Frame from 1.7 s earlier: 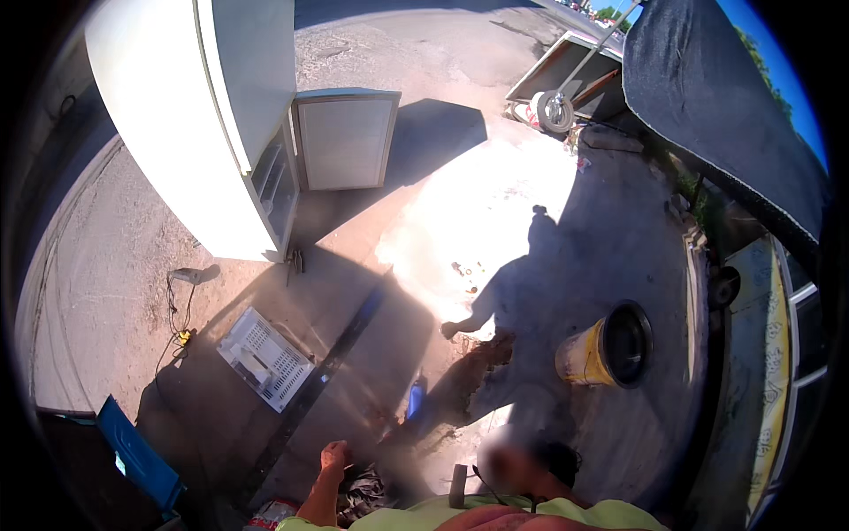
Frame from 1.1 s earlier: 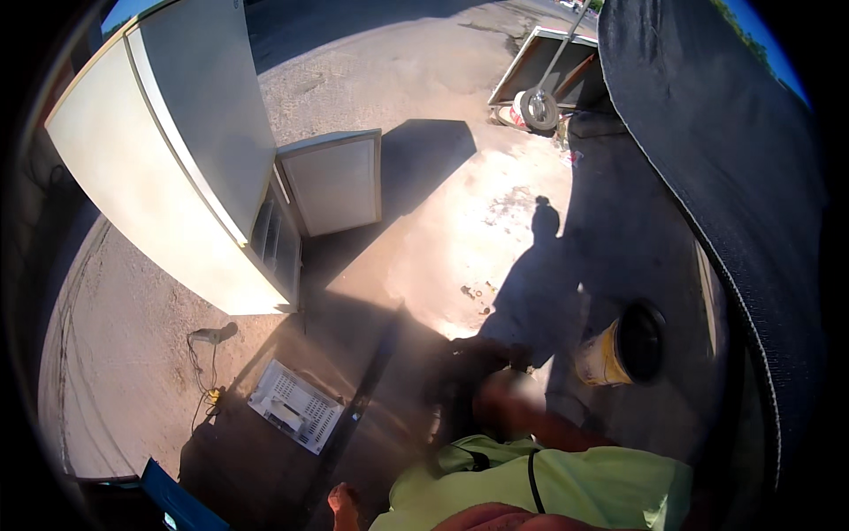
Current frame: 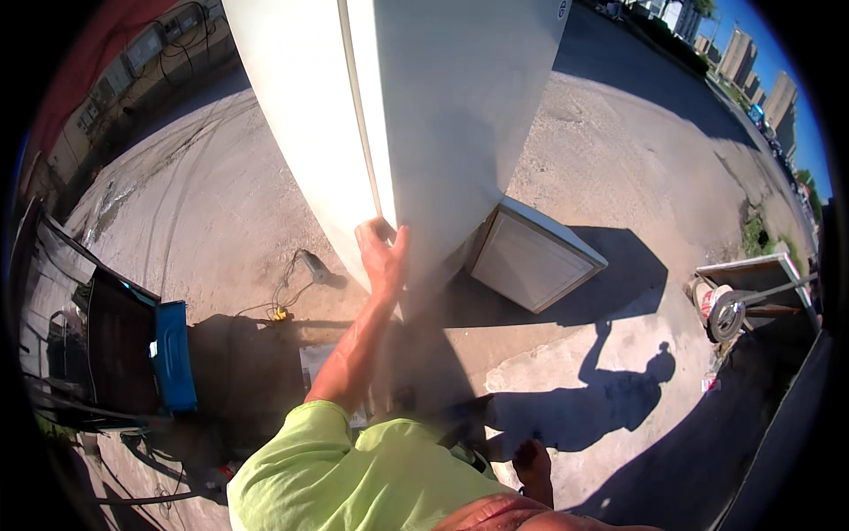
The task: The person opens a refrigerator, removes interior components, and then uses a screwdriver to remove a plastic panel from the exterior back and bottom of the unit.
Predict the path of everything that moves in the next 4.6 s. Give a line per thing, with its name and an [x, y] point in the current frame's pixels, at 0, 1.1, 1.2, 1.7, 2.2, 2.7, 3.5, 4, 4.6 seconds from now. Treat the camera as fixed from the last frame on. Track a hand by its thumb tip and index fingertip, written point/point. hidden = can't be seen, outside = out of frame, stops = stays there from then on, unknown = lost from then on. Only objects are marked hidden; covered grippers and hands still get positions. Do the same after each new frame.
large upper refrigerator door: [451, 119] [623, 195] [622, 199] [616, 202] [613, 206] [605, 223] [599, 220] [597, 196] [605, 183]
translucent plastic crisper drawer: hidden [477, 175] [477, 175] [436, 180] [427, 185] [445, 204] [442, 196] [426, 179] [419, 177]
left hand: [404, 228]/[384, 225] [458, 228]/[458, 213] [430, 205]/[430, 191] [423, 209]/[413, 191] [418, 216]/[412, 208] [438, 242]/[432, 233] [431, 229]/[425, 217] [417, 211]/[410, 200] [409, 205]/[403, 193]
right hand: [533, 442]/[528, 443] [610, 281]/[639, 274] [611, 278]/[640, 274] [626, 265]/[647, 260] stops

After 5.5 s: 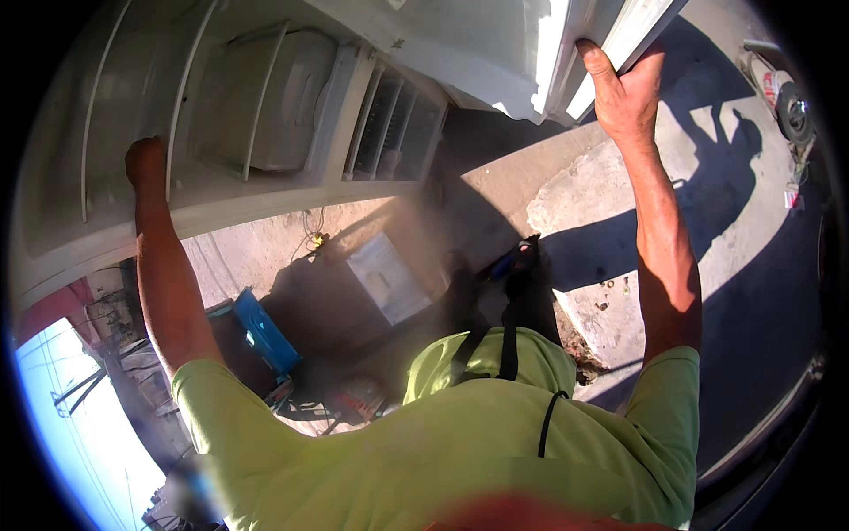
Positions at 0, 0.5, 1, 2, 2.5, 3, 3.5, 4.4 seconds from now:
large upper refrigerator door: [511, 46] [487, 60] [494, 58] [483, 32] [471, 41] [462, 20] [456, 11] hidden
white-edged glass shelf: [172, 93] [169, 92] [182, 83] [211, 74] [203, 71] [182, 73] [211, 56] hidden
left hand: [153, 142]/[153, 146] [143, 147]/[140, 161] [147, 143]/[140, 155] [173, 111]/[162, 118] [185, 125]/[165, 110] [175, 116]/[163, 109] [196, 94]/[184, 83] [423, 273]/[422, 272]
right hand: [582, 43]/[629, 23] [592, 39]/[628, 20] [589, 35]/[640, 6] [587, 34]/outside [587, 24]/[624, 16] [595, 29]/[629, 4] [592, 20]/[636, 3] [468, 266]/[466, 266]

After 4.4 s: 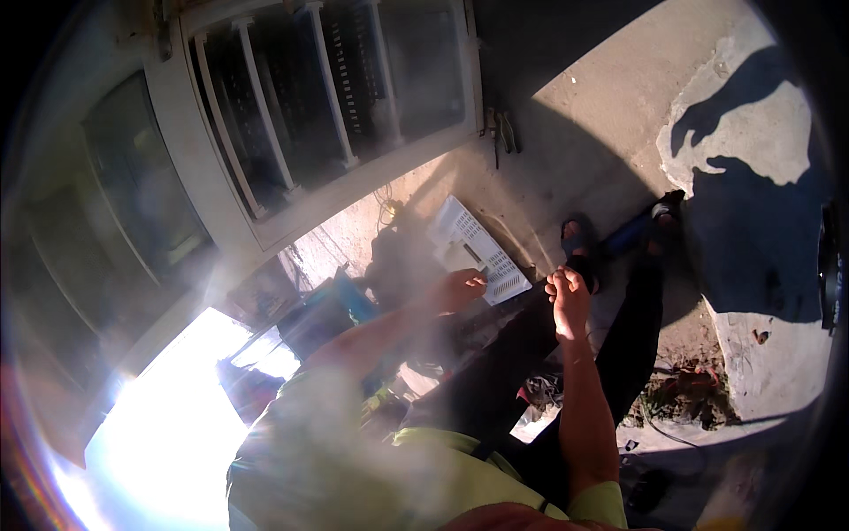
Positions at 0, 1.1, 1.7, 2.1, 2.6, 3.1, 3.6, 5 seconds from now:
pliers and screwdriver bunch: [501, 131] [501, 131] [502, 128] [499, 133] [500, 132] [531, 177] [503, 245] [473, 350]
left hand: [480, 291]/[483, 285] [521, 175]/[518, 174] [530, 144]/[503, 140] [520, 154]/[496, 149] [520, 147]/[492, 133] [544, 203]/[530, 192] [524, 262]/[519, 261] [487, 348]/[483, 347]
right hand: [556, 274]/[556, 268] [558, 278]/[556, 278] [546, 302]/[545, 299] [544, 298]/[542, 293] [550, 302]/[546, 298] [573, 284]/[570, 281] [596, 315]/[597, 314] [790, 227]/[762, 201]

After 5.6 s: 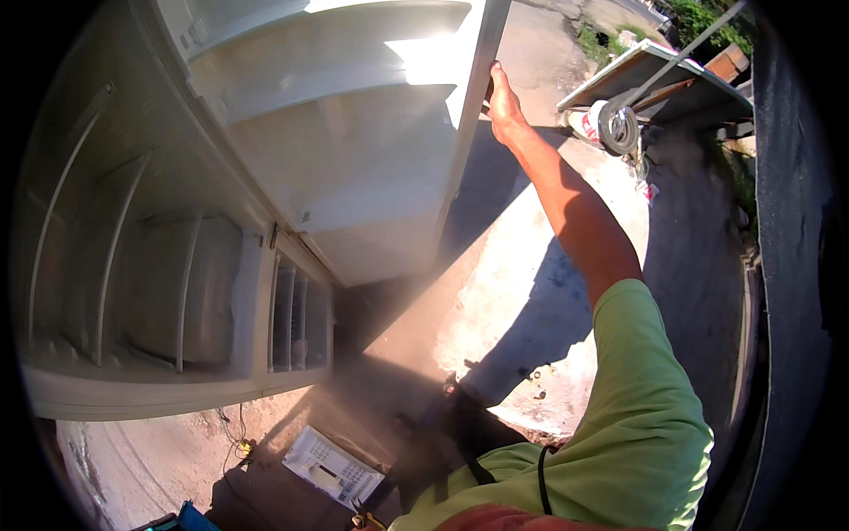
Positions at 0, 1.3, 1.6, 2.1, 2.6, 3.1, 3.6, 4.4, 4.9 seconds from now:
large upper refrigerator door: [352, 119] [184, 271] stops
small lower freezer door: [378, 259] [378, 259] [378, 259] [378, 259] [378, 259] [381, 242] [379, 247] [316, 359] [315, 383]
pliers and screwdriver bunch: [363, 518] [381, 524] outside outside outside outside outside outside outside
left hand: [372, 490]/[370, 497] [380, 502]/[380, 509] outside outside outside outside outside outside outside
right hand: [502, 65]/[483, 71] [446, 430]/[433, 416] [454, 418]/[445, 405] [466, 420]/[464, 408] [433, 364]/[432, 355] [402, 203]/[410, 189] [409, 222]/[414, 194] [304, 335]/[304, 333] [325, 407]/[324, 402]

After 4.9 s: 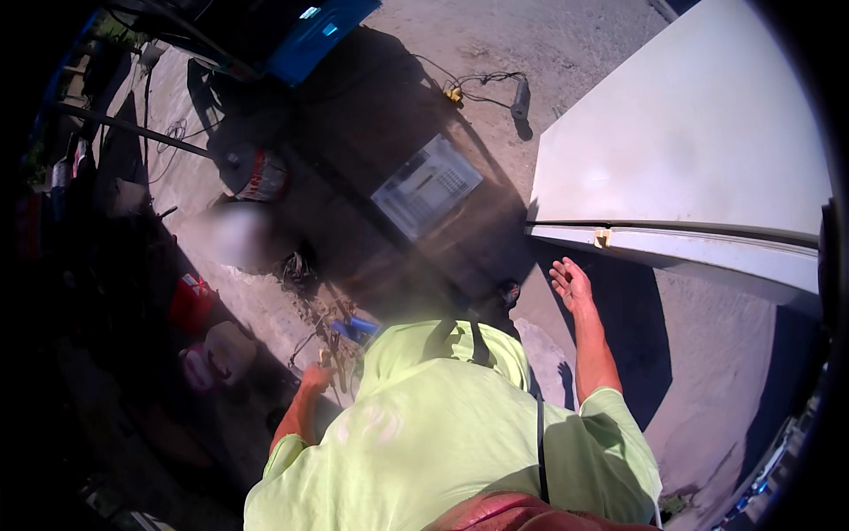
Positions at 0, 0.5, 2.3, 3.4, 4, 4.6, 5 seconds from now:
white vented plastic panel: [426, 187] [426, 187] [392, 145] [265, 172] [309, 76] outside outside
pliers and screwdriver bunch: [324, 361] [423, 225] [439, 243] [480, 208] [497, 123] [446, 99] [505, 56]
left hand: [332, 371]/[327, 374] [418, 243]/[409, 238] [383, 161]/[380, 160] [247, 179]/[245, 176] [297, 78]/[292, 75] outside outside
right hand: [565, 264]/[562, 258] [440, 235]/[439, 232] [450, 226]/[440, 227] [470, 199]/[464, 206] [489, 109]/[485, 119] [438, 83]/[434, 99] [502, 40]/[494, 47]

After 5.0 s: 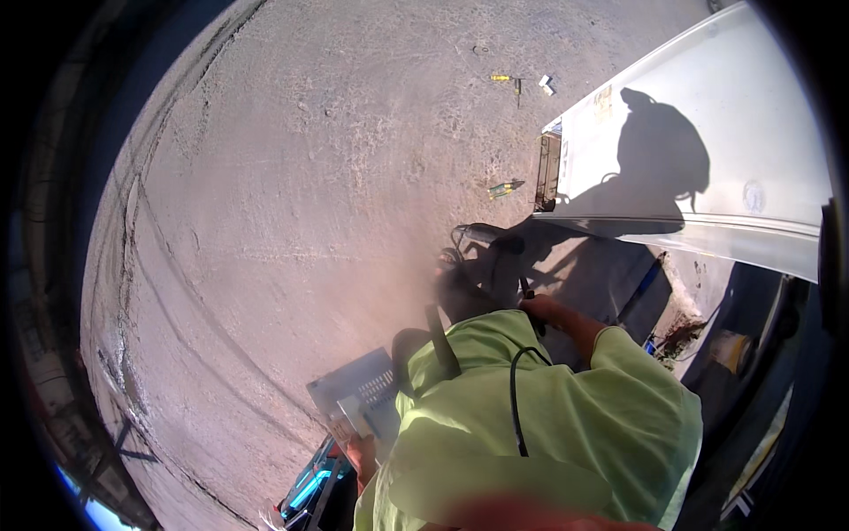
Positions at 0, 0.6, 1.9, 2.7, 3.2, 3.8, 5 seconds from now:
white vented plastic panel: [358, 401] [264, 271] [496, 78] [500, 132] [490, 139] stops
pliers and screwdriver bunch: [528, 295] [483, 344] [466, 214] [475, 199] stops
left hand: [369, 436]/[362, 437] [255, 292]/[249, 291] [491, 64]/[486, 62] [488, 117]/[484, 119] stops
right hand: [521, 305]/[525, 310] [482, 323]/[478, 329] [466, 199]/[464, 210] [471, 193]/[477, 201] [528, 211]/[525, 216] [533, 210]/[531, 205] [529, 202]/[538, 211]

